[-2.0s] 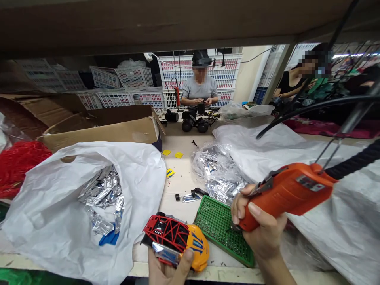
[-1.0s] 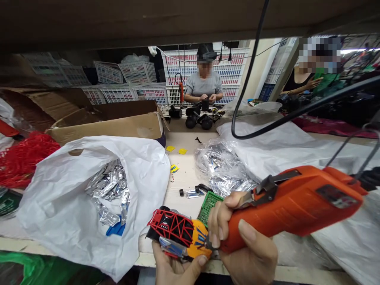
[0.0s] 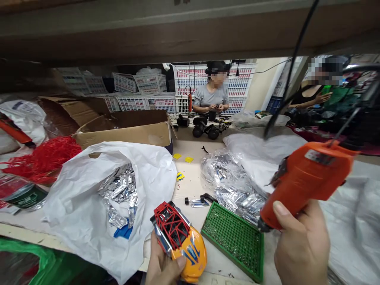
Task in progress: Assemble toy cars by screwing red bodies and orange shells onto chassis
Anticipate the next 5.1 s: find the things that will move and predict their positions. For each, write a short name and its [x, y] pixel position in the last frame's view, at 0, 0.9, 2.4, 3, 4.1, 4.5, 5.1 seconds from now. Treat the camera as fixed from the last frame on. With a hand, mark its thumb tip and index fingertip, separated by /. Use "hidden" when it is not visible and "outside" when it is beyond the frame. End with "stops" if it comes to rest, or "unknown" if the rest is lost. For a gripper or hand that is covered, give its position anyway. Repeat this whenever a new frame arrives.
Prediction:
red and orange toy car: [179, 239] [170, 233] [173, 228] [172, 227] [181, 249] [181, 251] [187, 249]
orange electric screwdriver: [304, 184] [264, 146] stops
yellow roof panel with blue print: [180, 176] [181, 180] [166, 237] [169, 237] [182, 240] [184, 241] [188, 248]
left hand: [179, 250]/[167, 222] [170, 245]/[158, 218] [181, 233]/[165, 214] [181, 232]/[164, 217] [173, 266]/[166, 214] [177, 266]/[165, 215] [184, 272]/[171, 214]
right hand: [275, 199]/[283, 186] [178, 183]/[178, 176] [176, 236]/[173, 229] [180, 232]/[173, 226] [187, 232]/[177, 225] [194, 231]/[189, 206] [197, 243]/[191, 235]

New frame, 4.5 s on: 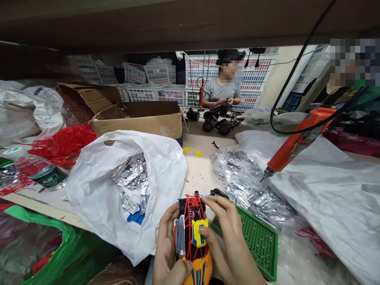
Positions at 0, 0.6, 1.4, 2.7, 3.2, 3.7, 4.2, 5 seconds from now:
red and orange toy car: [194, 241] [200, 240] [201, 240] [200, 241] [198, 240] [198, 241] [199, 243] [201, 247]
yellow roof panel with blue print: [199, 233] [205, 241] [208, 236] [202, 241] [199, 237] [199, 236] [200, 237] [202, 240]
left hand: [190, 256]/[177, 205] [197, 262]/[183, 205] [201, 258]/[183, 207] [197, 235]/[175, 203] [191, 229]/[168, 203] [195, 231]/[171, 203] [197, 232]/[173, 203] [210, 233]/[196, 212]
right hand: [207, 224]/[203, 200] [211, 236]/[206, 228] [214, 233]/[205, 216] [205, 235]/[205, 197] [201, 248]/[203, 221] [204, 247]/[203, 216] [209, 236]/[215, 208] [315, 152]/[313, 151]

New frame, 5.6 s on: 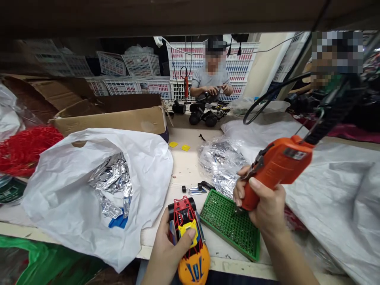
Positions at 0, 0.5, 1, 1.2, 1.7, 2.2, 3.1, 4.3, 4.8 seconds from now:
orange electric screwdriver: [273, 173] [286, 186] [279, 187] [302, 191] [285, 198] [277, 188] [291, 191] [265, 208] [254, 212]
right hand: [248, 177]/[242, 174] [255, 193]/[245, 187] [249, 195]/[242, 188] [263, 193]/[254, 187] [253, 196]/[239, 188] [240, 192]/[232, 183] [262, 192]/[250, 186] [244, 212]/[224, 194] [255, 219]/[222, 196]

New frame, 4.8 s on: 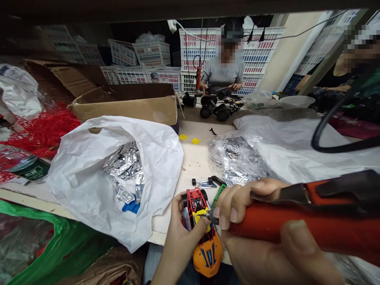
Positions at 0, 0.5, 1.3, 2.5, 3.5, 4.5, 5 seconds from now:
red and orange toy car: [201, 230] [199, 219] [202, 221] [201, 223] [202, 223] [203, 222] [198, 213]
orange electric screwdriver: [312, 214] [314, 212] [315, 206] [326, 187] [338, 208] [314, 195] [328, 200]
yellow roof panel with blue print: [201, 219] [201, 210] [204, 210] [202, 213] [202, 213] [203, 213] [196, 205]
left hand: [205, 213]/[191, 195] [194, 213]/[195, 212] [201, 216]/[198, 202] [203, 213]/[178, 188] [203, 211]/[177, 188] [196, 208]/[177, 190] [199, 210]/[186, 186]

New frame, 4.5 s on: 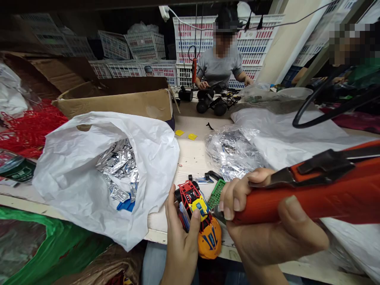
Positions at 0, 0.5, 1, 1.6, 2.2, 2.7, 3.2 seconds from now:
red and orange toy car: [199, 218] [194, 209] stops
orange electric screwdriver: [315, 190] [329, 195] [319, 193] [304, 170] [266, 135] [265, 137] [261, 140]
yellow roof panel with blue print: [199, 209] [192, 201] [188, 202] stops
left hand: [192, 204]/[173, 187] [196, 206]/[181, 183] [202, 212]/[212, 214] [195, 208]/[194, 187] [194, 209]/[192, 189] [184, 206]/[188, 196] [186, 205]/[186, 195]
right hand: [285, 197]/[260, 183] [349, 187]/[298, 176] [342, 198]/[290, 178] [285, 170]/[262, 163] [224, 156]/[212, 154] [228, 155]/[215, 155] [216, 160]/[206, 158]

